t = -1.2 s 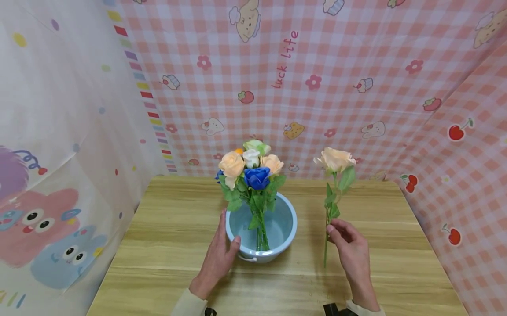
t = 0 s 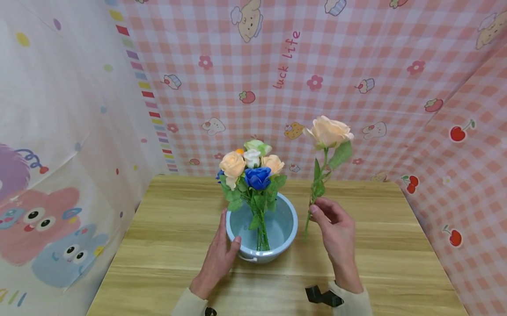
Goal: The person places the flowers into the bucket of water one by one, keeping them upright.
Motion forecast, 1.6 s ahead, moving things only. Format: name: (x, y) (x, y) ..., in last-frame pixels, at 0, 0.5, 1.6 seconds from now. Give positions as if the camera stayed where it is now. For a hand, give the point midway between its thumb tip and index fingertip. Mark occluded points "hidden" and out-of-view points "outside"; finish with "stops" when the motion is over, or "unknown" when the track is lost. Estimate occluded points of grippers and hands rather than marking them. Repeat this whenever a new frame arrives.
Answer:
peach rose with leafy stem: (320, 176) (309, 169) (283, 193)
right hand: (308, 201) (297, 197) (279, 211)

